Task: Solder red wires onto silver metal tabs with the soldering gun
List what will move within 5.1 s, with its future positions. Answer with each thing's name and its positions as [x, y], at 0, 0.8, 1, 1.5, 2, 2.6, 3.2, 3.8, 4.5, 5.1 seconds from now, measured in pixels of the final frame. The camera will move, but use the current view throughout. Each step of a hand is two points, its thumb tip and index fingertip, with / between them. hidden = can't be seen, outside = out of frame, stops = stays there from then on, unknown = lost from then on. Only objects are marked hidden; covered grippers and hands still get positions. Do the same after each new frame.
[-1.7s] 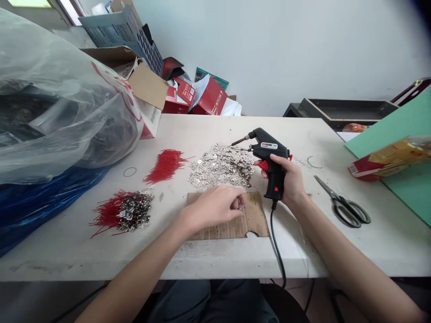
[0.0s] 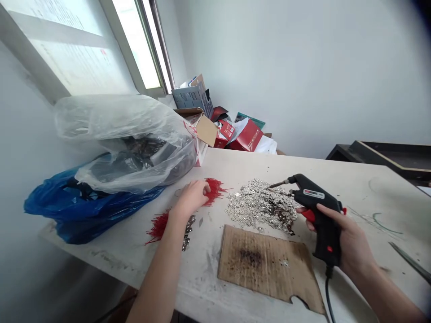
black and red soldering gun: [319, 210] [321, 209] [321, 208] [322, 209] [390, 255] outside outside outside outside outside
left hand: [204, 198]/[211, 193] [213, 196]/[215, 196] [207, 195]/[210, 196] [209, 194]/[212, 195] [270, 249]/[267, 254] [268, 255]/[263, 261] [269, 256]/[267, 263] [269, 255]/[260, 260] [267, 256]/[260, 261] [265, 256]/[258, 260]
right hand: [313, 203]/[304, 207] [313, 203]/[305, 206] [313, 202]/[304, 204] [314, 203]/[305, 204] [381, 246]/[362, 243] outside [365, 320]/outside [364, 320]/outside [363, 321]/outside [362, 321]/outside

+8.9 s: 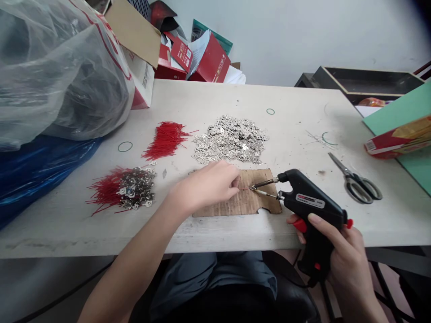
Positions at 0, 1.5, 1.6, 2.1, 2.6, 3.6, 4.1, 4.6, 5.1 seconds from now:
black and red soldering gun: [316, 214] [316, 213] [316, 213] [321, 212] [320, 212] [294, 127] [292, 127] [290, 126] [289, 125]
left hand: [233, 190]/[230, 196] [230, 189]/[229, 193] [230, 189]/[229, 194] [232, 188]/[228, 193] [231, 189]/[230, 193] [208, 185]/[205, 189] [89, 191]/[98, 189] [189, 163]/[192, 150] [209, 150]/[216, 147]
right hand: [307, 211]/[297, 220] [308, 211]/[296, 218] [307, 211]/[296, 218] [314, 212]/[309, 219] [312, 211]/[304, 217] [289, 125]/[284, 120] unknown

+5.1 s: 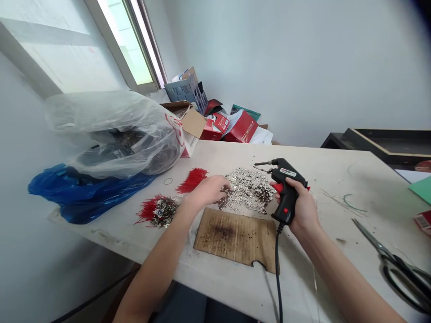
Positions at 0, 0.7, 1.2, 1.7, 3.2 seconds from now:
left hand: [223, 192]/[229, 191] [221, 197]/[224, 199] [221, 194]/[224, 195] [258, 226]/[271, 224] [254, 233]/[256, 239]
right hand: [284, 178]/[278, 177] [290, 177]/[286, 176] stops

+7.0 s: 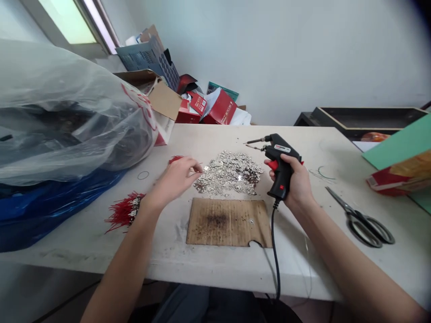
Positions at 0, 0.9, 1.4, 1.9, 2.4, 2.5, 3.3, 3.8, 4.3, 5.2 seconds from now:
short red wire: [203, 172] [245, 220] stops
left hand: [200, 174]/[202, 176] [237, 221]/[231, 226] stops

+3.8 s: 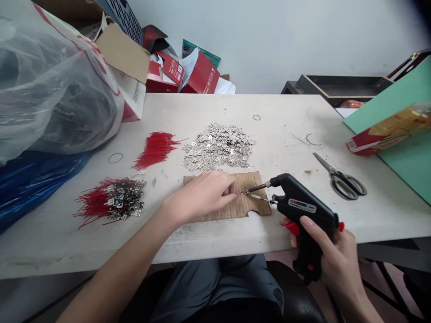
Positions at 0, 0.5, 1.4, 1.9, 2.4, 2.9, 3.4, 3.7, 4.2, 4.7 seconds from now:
right hand: [300, 213]/[286, 222] [299, 213]/[286, 225] [300, 213]/[291, 231] [300, 212]/[287, 225] stops

